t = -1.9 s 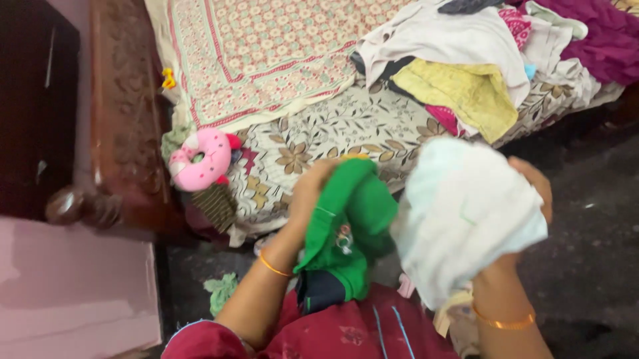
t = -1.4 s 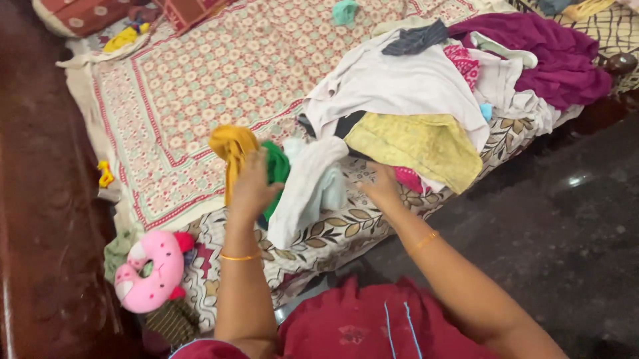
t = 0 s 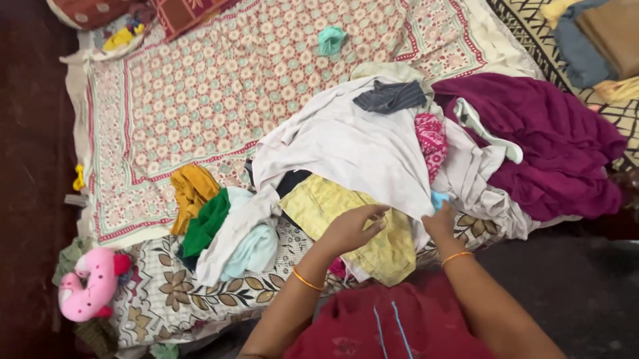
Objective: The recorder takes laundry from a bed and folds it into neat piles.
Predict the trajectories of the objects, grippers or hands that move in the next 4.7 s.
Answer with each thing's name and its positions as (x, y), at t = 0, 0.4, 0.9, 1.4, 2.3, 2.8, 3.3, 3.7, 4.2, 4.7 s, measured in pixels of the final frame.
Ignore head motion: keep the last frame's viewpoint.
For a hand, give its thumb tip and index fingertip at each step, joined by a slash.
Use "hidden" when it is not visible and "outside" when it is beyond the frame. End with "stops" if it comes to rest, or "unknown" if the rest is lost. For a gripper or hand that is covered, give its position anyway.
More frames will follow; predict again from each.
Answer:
white towel: (349, 145) (339, 145) (356, 177) (367, 214) (388, 188) (418, 193) (388, 234) (384, 225) (372, 232) (363, 252)
left hand: (383, 227)/(386, 209) (378, 229)/(382, 206) (377, 157)/(377, 151) (382, 154)/(378, 146) (304, 240)/(293, 222) (305, 220)/(297, 206) (267, 182)/(264, 169) (345, 173)/(357, 168) (328, 217)/(340, 211) (314, 235)/(323, 226)
right hand: (421, 214)/(437, 202) (399, 204)/(399, 206) (429, 132)/(427, 130) (411, 173)/(405, 157) (537, 70)/(529, 59) unknown

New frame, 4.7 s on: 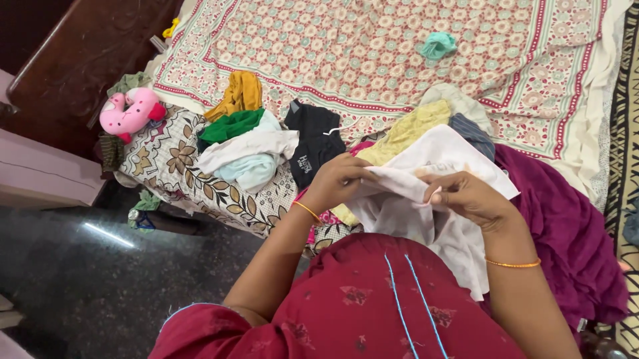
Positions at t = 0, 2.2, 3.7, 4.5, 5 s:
white towel: (429, 199) (435, 52) (377, 162) (350, 151) (379, 149)
left hand: (359, 183)/(373, 179) outside (300, 205)/(289, 201) (313, 195)/(314, 185) (400, 190)/(399, 174)
right hand: (434, 200)/(428, 200) (635, 150)/(627, 154) (461, 194)/(486, 205) (366, 184)/(367, 176) (428, 170)/(408, 172)

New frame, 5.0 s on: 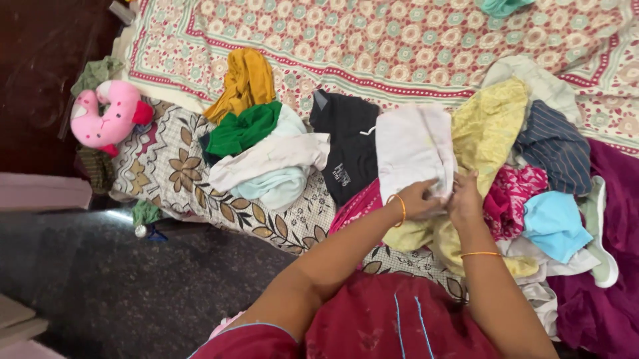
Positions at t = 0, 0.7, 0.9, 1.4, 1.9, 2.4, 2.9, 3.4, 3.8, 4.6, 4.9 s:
white towel: (415, 155) (592, 253) outside hidden hidden outside outside stops
small light blue garment: (554, 224) (554, 224) (554, 224) (554, 224) (554, 224) (554, 224) (554, 224) (533, 222) (599, 268) outside outside
left hand: (440, 200)/(436, 175) (396, 185)/(408, 189) (423, 201)/(423, 187) outside outside outside (548, 250)/(537, 239) (489, 263)/(481, 254) (525, 246)/(508, 234) outside outside
right hand: (473, 171)/(446, 171) (404, 217)/(413, 199) (420, 251)/(425, 231) outside outside outside (600, 245)/(603, 241) (532, 224)/(548, 217) (591, 258)/(591, 244) outside outside

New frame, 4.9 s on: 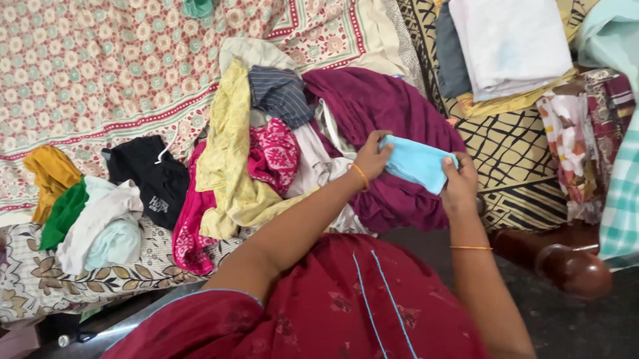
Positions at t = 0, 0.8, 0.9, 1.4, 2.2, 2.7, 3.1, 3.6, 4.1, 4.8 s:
small light blue garment: (417, 163) (491, 147) (483, 160) stops
dark striped garment: (280, 94) (280, 94) (280, 94) (265, 129) (281, 210) (302, 229) (359, 221) (461, 187) (485, 204) (510, 224)
pale green garment with white trim: (330, 127) (330, 127) (330, 127) (330, 127) (330, 127) (330, 127) (330, 127) (330, 127) (330, 127) (317, 152)
left hand: (393, 144)/(387, 132) (371, 166)/(368, 157) (343, 173)/(339, 165) (262, 182)/(276, 178) (279, 192)/(264, 157) (298, 222)/(299, 196) (340, 175)/(342, 165) (432, 180)/(431, 162) (430, 210)/(423, 205) (311, 225)/(312, 220)
right hand: (444, 157)/(445, 156) (446, 155)/(468, 145) (404, 132)/(413, 129) (283, 137)/(286, 140) (318, 194)/(325, 160) (349, 223)/(355, 204) (413, 198)/(420, 192) (494, 170)/(502, 158) (475, 208)/(473, 194) (340, 172)/(348, 162)

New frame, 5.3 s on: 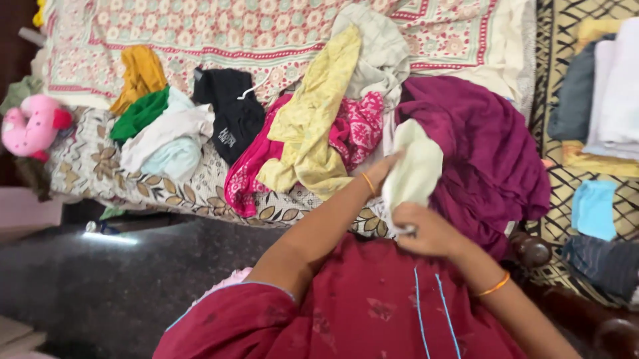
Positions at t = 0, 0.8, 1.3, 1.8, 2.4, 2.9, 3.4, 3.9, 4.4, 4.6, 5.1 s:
pale green garment with white trim: (412, 172) (489, 133) (466, 165) (445, 200) (532, 203) (557, 201) (535, 226) (504, 194) (515, 142) (528, 91) (437, 119)
left hand: (400, 148)/(418, 155) (421, 143)/(433, 125) (413, 123)/(402, 95) (452, 132)/(460, 122) (422, 162)/(428, 148) (468, 225)/(469, 210) (530, 157)/(552, 143) (495, 95)/(508, 78) (463, 53)/(515, 33) (519, 22)/outside (465, 48)/(477, 4)
right hand: (400, 237)/(399, 224) (519, 125)/(503, 105) (515, 155)/(538, 112) (483, 150)/(493, 121) outside (590, 97)/(598, 103) (538, 148)/(536, 130) (528, 192)/(518, 165) (634, 143)/(637, 136) (599, 123)/(591, 123) (447, 155)/(453, 139)

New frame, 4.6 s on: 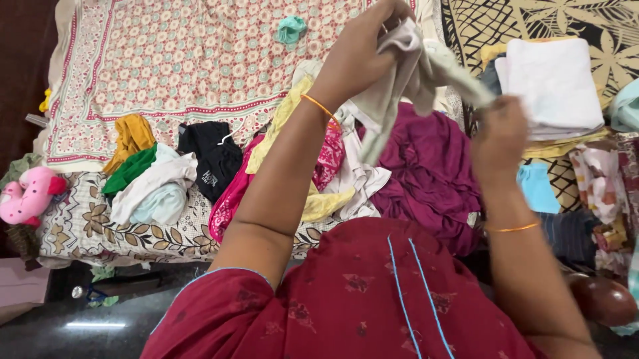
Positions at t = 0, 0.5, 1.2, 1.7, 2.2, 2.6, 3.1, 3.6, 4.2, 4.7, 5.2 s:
pale green garment with white trim: (409, 80) (363, 109) (317, 127) (371, 137) (369, 168) (400, 164) (385, 149) (402, 199) (416, 210) (497, 180) (544, 181)
left hand: (397, 46)/(408, 20) (371, 66)/(370, 39) (302, 90)/(293, 65) (312, 154)/(314, 152) (334, 216)/(349, 165) (375, 152)/(392, 150) (371, 139)/(379, 133) (384, 224)/(387, 194) (397, 213)/(405, 202) (448, 165)/(446, 155) (380, 205)/(376, 200)
right hand: (485, 112)/(482, 114) (394, 161)/(396, 148) (369, 168)/(378, 150) (433, 148)/(427, 140) (391, 173)/(384, 160) (400, 119)/(387, 109) (407, 163)/(409, 122) (409, 196)/(404, 176) (406, 195)/(400, 189) (509, 191)/(531, 177) (508, 200)/(520, 185)

